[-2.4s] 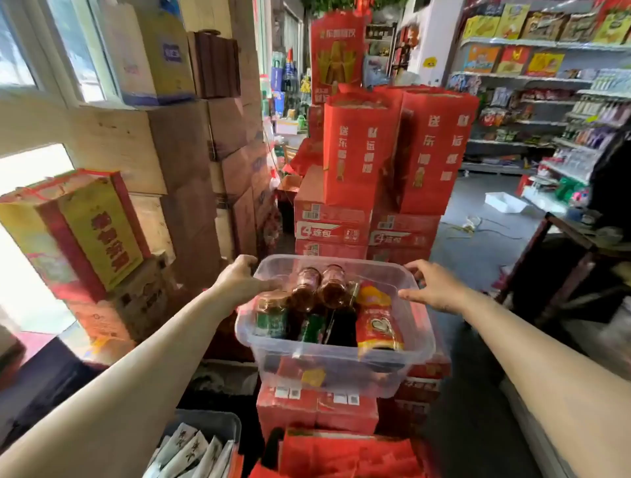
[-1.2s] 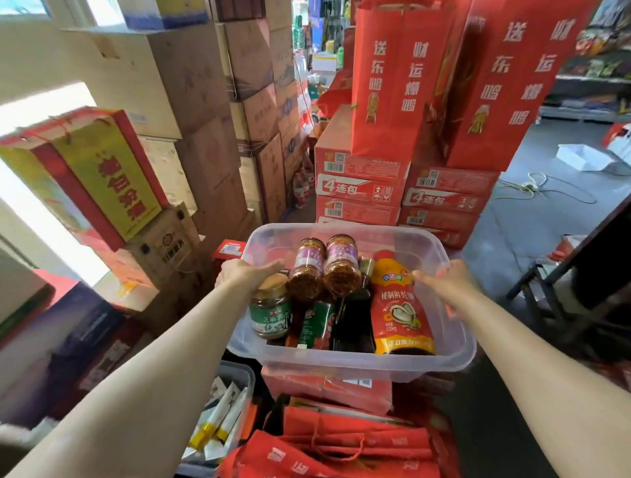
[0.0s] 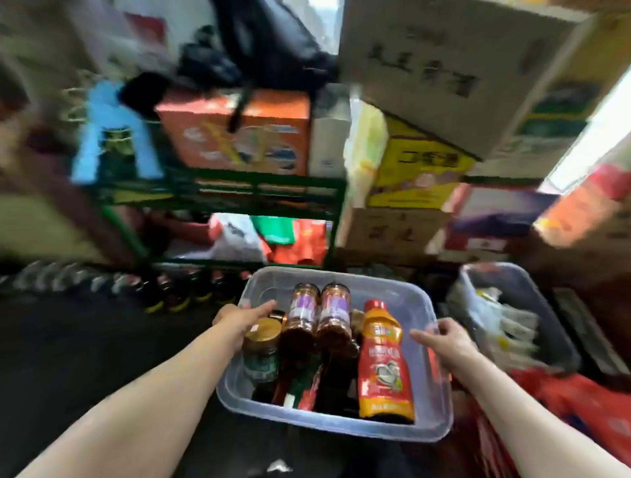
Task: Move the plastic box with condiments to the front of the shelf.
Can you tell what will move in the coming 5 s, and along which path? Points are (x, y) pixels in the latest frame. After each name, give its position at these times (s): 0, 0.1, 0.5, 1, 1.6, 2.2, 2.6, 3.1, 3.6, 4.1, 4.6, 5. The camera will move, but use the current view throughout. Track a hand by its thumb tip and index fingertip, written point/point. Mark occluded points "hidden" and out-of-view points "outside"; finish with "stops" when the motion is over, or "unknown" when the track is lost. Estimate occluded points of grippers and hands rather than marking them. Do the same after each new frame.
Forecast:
clear plastic box of condiments with orange latches: (335, 355) (285, 351) (152, 340) (33, 336) outside outside outside outside hidden hidden hidden outside
left hand: (277, 299)/(251, 316) (218, 303)/(196, 324) (56, 358)/(40, 397) outside outside outside outside outside unknown
right hand: (407, 335)/(428, 338) (349, 318)/(369, 314) (191, 277)/(205, 262) (50, 271)/(67, 256) outside outside outside outside outside unknown

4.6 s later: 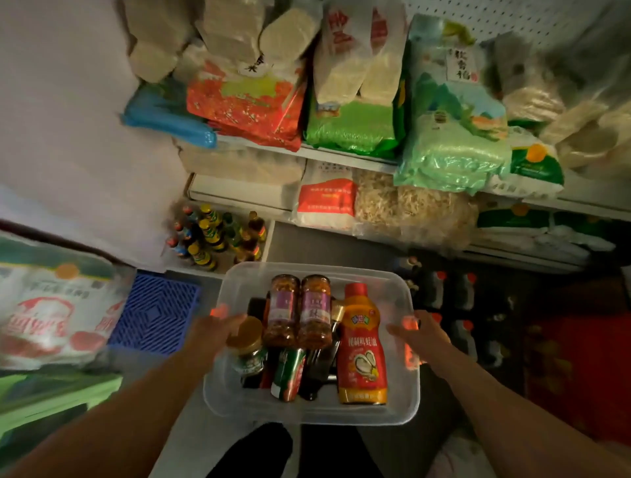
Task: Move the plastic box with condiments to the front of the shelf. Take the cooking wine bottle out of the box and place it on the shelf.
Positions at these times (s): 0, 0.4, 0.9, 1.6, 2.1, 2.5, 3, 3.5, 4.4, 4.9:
clear plastic box of condiments with orange latches: (313, 343) (318, 279) (320, 261) stops
cooking wine bottle with blue and orange label: hidden hidden hidden (244, 260) (244, 260) (244, 260) (244, 260) (243, 259) (238, 251) (209, 220)
left hand: (246, 312)/(235, 330) (267, 260)/(263, 273) (284, 242)/(275, 252) (285, 244)/(277, 253) (286, 240)/(280, 247) (270, 229)/(263, 229) (232, 255)/(231, 246) (242, 264)/(247, 248) (237, 244)/(240, 237) (200, 178)/(207, 183)
right hand: (385, 323)/(406, 314) (368, 262)/(383, 261) (358, 256)/(368, 259) (354, 261)/(365, 257) (352, 263)/(362, 261) (327, 245)/(332, 250) (249, 255)/(258, 251) (245, 257)/(254, 254) (236, 256)/(247, 245) (208, 229)/(213, 220)

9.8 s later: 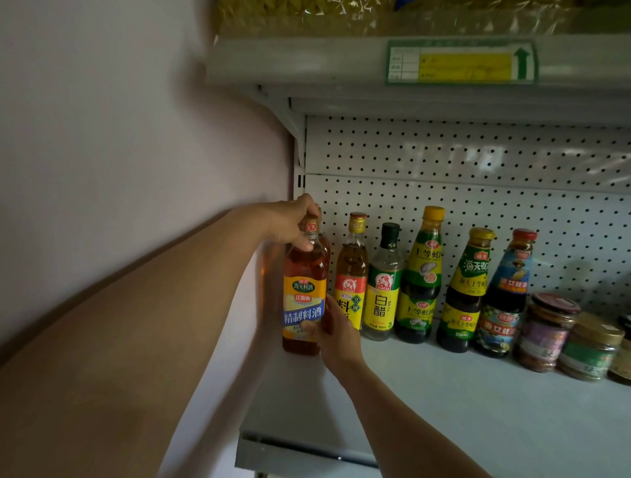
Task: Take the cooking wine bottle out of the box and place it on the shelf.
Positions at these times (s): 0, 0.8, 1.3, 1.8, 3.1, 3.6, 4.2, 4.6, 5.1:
cooking wine bottle with blue and orange label: (305, 288) (305, 279) (306, 275) (309, 271) (310, 267) (309, 272) (309, 272) hidden hidden
left hand: (310, 247)/(316, 214) (310, 244)/(319, 213) (310, 240)/(319, 211) (313, 236)/(320, 209) (316, 236)/(310, 191) (347, 377)/(324, 334) outside outside outside
right hand: (304, 329)/(313, 298) (288, 301)/(328, 282) (292, 298)/(325, 286) (292, 295)/(318, 281) (347, 314)/(346, 313) (408, 394)/(423, 368) outside outside outside

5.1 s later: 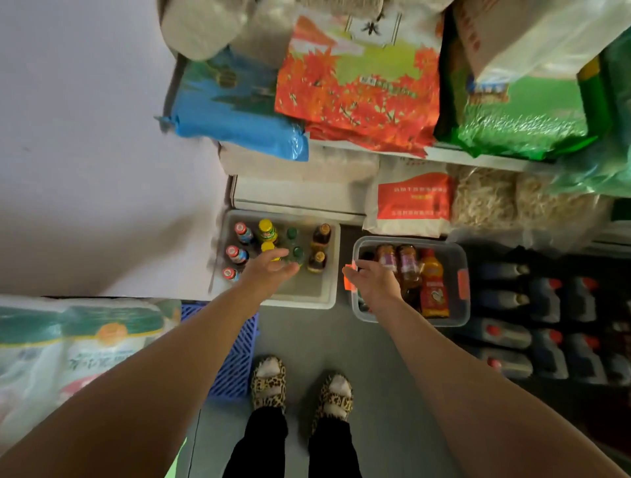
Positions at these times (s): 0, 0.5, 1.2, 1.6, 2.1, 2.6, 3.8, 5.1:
slim cooking wine bottle with yellow and red label: (317, 260) (317, 260) (318, 274) (326, 275) (356, 268) (360, 262) (362, 261) (530, 247)
slim cooking wine bottle with yellow and red label: (321, 237) (321, 237) (321, 237) (321, 237) (321, 237) (324, 239) (328, 242) (398, 224)
left hand: (300, 264)/(292, 253) (317, 267)/(310, 250) (325, 260)/(325, 252) (334, 236)/(331, 235) (331, 235)/(314, 220) (327, 237)/(320, 224) (336, 245)/(324, 231) (398, 214)/(392, 206)
right hand: (342, 264)/(354, 259) (322, 280)/(334, 266) (313, 274)/(323, 255) (328, 281)/(326, 263) (359, 272)/(356, 254) (362, 265)/(359, 253) (365, 265)/(362, 252) (477, 271)/(442, 249)

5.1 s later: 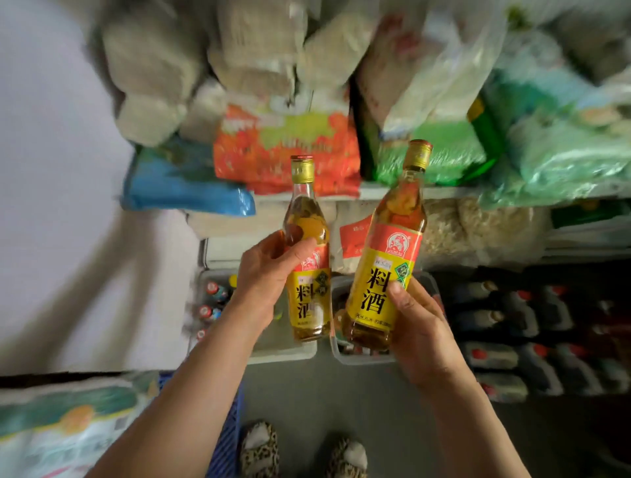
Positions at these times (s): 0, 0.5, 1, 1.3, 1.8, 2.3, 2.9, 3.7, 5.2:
slim cooking wine bottle with yellow and red label: (388, 254) hidden hidden hidden outside outside outside outside outside

